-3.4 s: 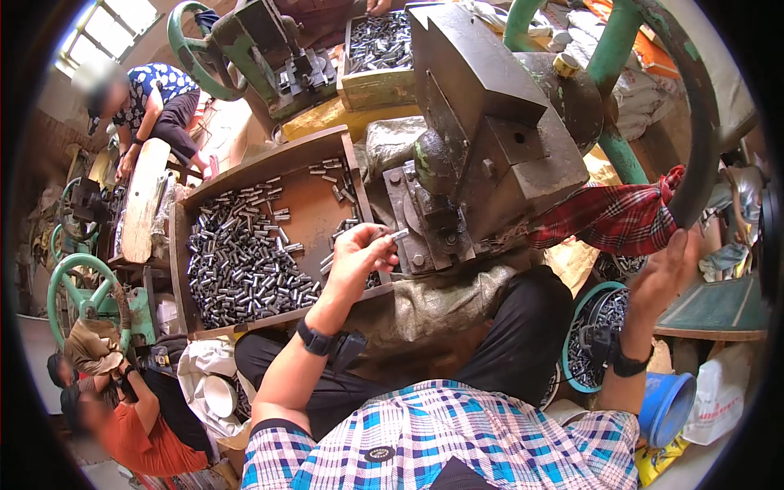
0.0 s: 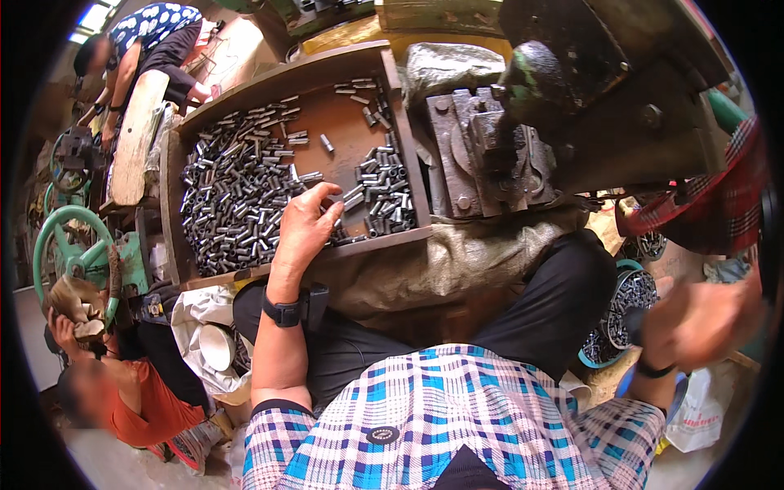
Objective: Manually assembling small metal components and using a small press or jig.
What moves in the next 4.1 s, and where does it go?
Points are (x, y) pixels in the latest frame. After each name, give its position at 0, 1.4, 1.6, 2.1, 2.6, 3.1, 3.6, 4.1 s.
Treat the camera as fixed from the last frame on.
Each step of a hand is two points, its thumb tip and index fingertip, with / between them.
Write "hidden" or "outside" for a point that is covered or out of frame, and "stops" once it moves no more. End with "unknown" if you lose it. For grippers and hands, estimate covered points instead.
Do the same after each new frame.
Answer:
small metal tube piece: hidden (386, 196) (390, 201) (389, 196) (401, 187) (399, 191) stops
left hand: (349, 199)/(347, 189) (370, 186)/(372, 185) (381, 189)/(381, 189) (377, 183)/(375, 180) (386, 194)/(390, 191) (377, 190)/(386, 186) (379, 190)/(387, 189) (380, 191)/(388, 193)

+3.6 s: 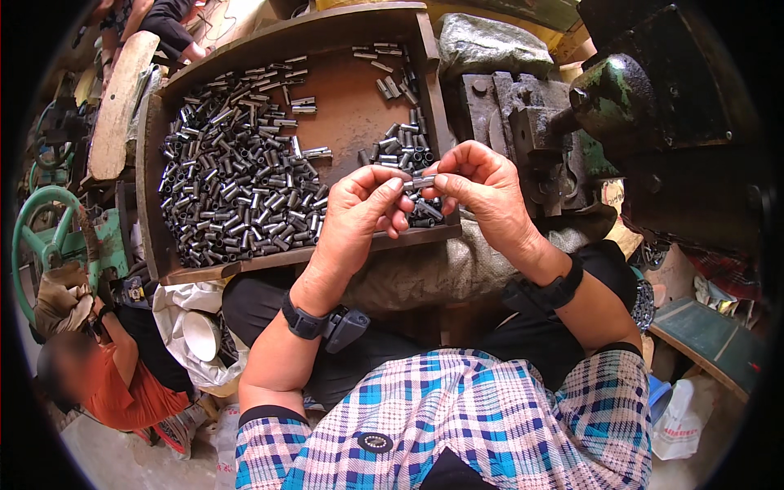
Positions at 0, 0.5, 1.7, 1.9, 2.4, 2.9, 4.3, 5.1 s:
small metal tube piece: (420, 183) (420, 187) (372, 171) (373, 173) (376, 178) (378, 183) (405, 219) hidden
small metal tube piece: hidden hidden hidden hidden hidden (426, 179) (433, 231) hidden
left hand: (396, 180)/(405, 178) (398, 181)/(406, 183) (377, 184)/(383, 172) (399, 201)/(392, 185) (404, 199)/(398, 191) (403, 188)/(408, 179) (434, 233)/(439, 220) (339, 158)/(346, 150)
right hand: (440, 177)/(441, 170) (439, 184)/(439, 174) (433, 202)/(442, 193) (432, 208)/(439, 202) (434, 190)/(442, 184) (436, 183)/(431, 186) (446, 221)/(438, 205) (394, 98)/(398, 86)

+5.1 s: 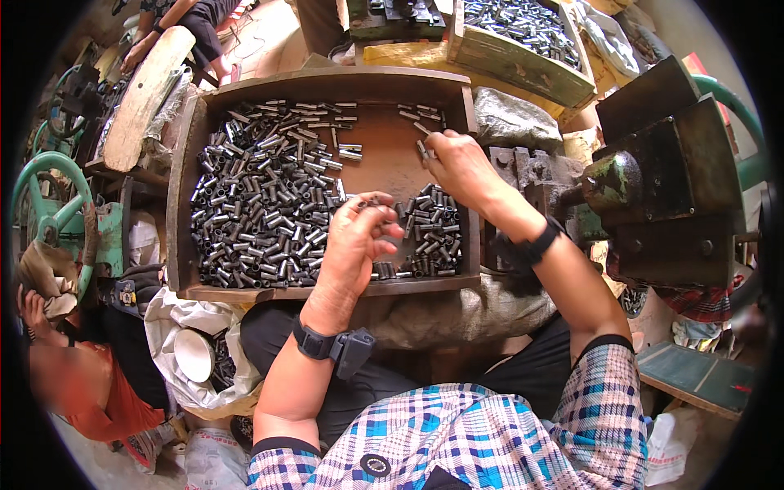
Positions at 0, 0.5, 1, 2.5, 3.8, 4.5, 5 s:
small metal tube piece: hidden hidden hidden hidden (425, 248) (407, 230) (409, 232)
small metal tube piece: hidden hidden hidden hidden (439, 246) (418, 226) (419, 229)
left hand: (387, 207)/(390, 200) (406, 237)/(399, 226) (430, 240)/(426, 226) (439, 240)/(432, 229) (455, 257)/(451, 253) (432, 236)/(436, 230) (438, 233)/(438, 231)
right hand: (431, 160)/(436, 150) (418, 178)/(419, 172) (460, 237)/(462, 231) (465, 239)/(457, 232) (477, 231)/(475, 231) (473, 233)/(468, 235) (473, 232)/(469, 235)

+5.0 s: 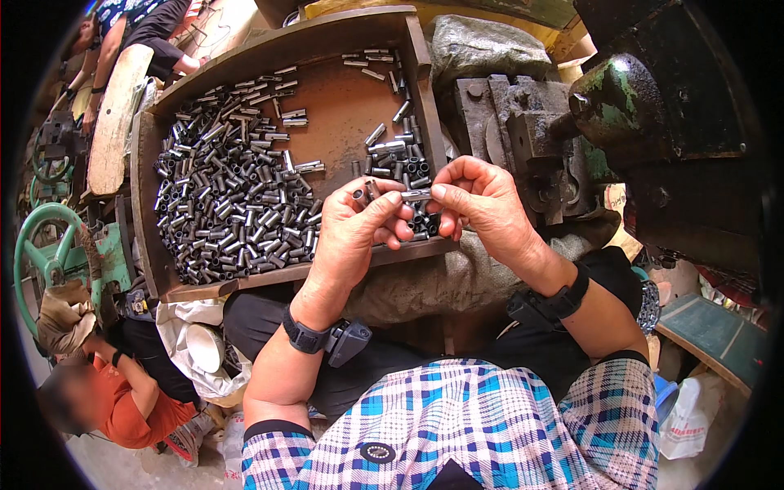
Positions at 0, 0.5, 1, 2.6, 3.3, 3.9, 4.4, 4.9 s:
small metal tube piece: (360, 196) (371, 202) (348, 195) (481, 127) (482, 135) (475, 132) (493, 135) (506, 140)
small metal tube piece: (372, 190) (385, 199) (361, 190) (497, 127) (501, 140) (498, 140) hidden hidden
small metal tube piece: (416, 195) (420, 208) (400, 190) (512, 141) hidden hidden hidden hidden
left hand: (394, 192)/(399, 188) (411, 205)/(410, 204) (385, 194)/(384, 186) (506, 141)/(501, 134) (499, 147)/(503, 131) (490, 139)/(488, 138) (494, 139)/(495, 126) (500, 138)/(501, 134)
right hand: (441, 184)/(438, 189) (433, 199)/(432, 202) (636, 338)/(684, 300) unknown

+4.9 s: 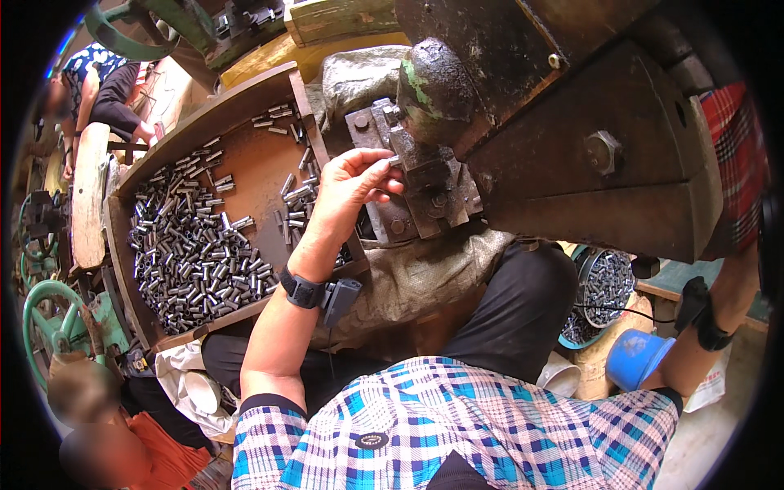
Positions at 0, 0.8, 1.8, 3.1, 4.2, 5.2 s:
green press handwheel with red plaid cloth: (729, 121) (722, 102) hidden hidden hidden hidden
small metal tube piece: hidden hidden hidden (298, 224) (315, 229) (317, 285)
left hand: (384, 161)/(390, 156) (303, 217)/(299, 210) (298, 230)/(299, 224) (284, 216)/(291, 216) (296, 226)/(308, 222) (318, 299)/(321, 266)

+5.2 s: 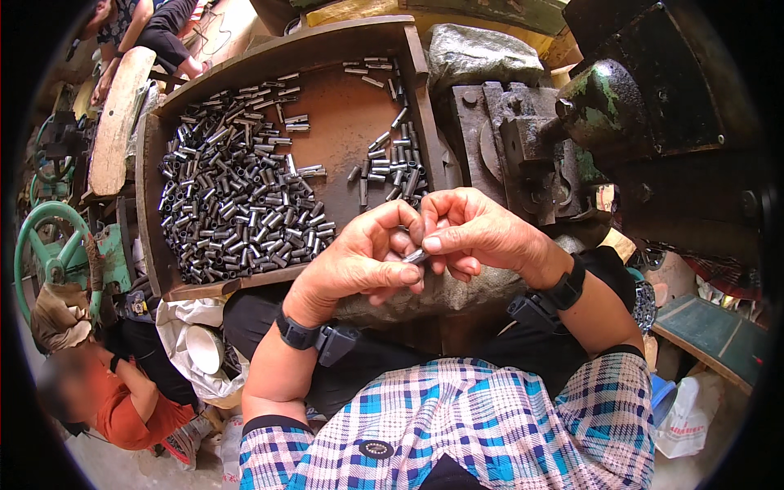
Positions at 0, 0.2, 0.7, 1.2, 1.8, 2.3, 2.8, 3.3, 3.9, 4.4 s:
small metal tube piece: (415, 256) (409, 264) (334, 178) hidden hidden hidden hidden (397, 202) (380, 187) (379, 186)
small metal tube piece: hidden hidden hidden hidden (423, 184) (419, 189) (417, 187) (416, 202) (417, 193) (417, 192)
left hand: (419, 272)/(421, 236) (410, 276)/(419, 237) (339, 185)/(347, 169) (383, 213)/(377, 202) (378, 212)/(368, 206) (377, 206)/(375, 197) (392, 203)/(387, 188) (416, 212)/(414, 207) (391, 193)/(400, 188) (392, 191)/(400, 185)
right hand: (432, 243)/(434, 240) (420, 249)/(420, 244) (411, 183)/(411, 171) (417, 188)/(411, 178) (427, 197)/(432, 183) (424, 201)/(427, 188) (426, 191)/(419, 182) (428, 199)/(421, 196) (438, 181)/(435, 184) (439, 181)/(437, 186)

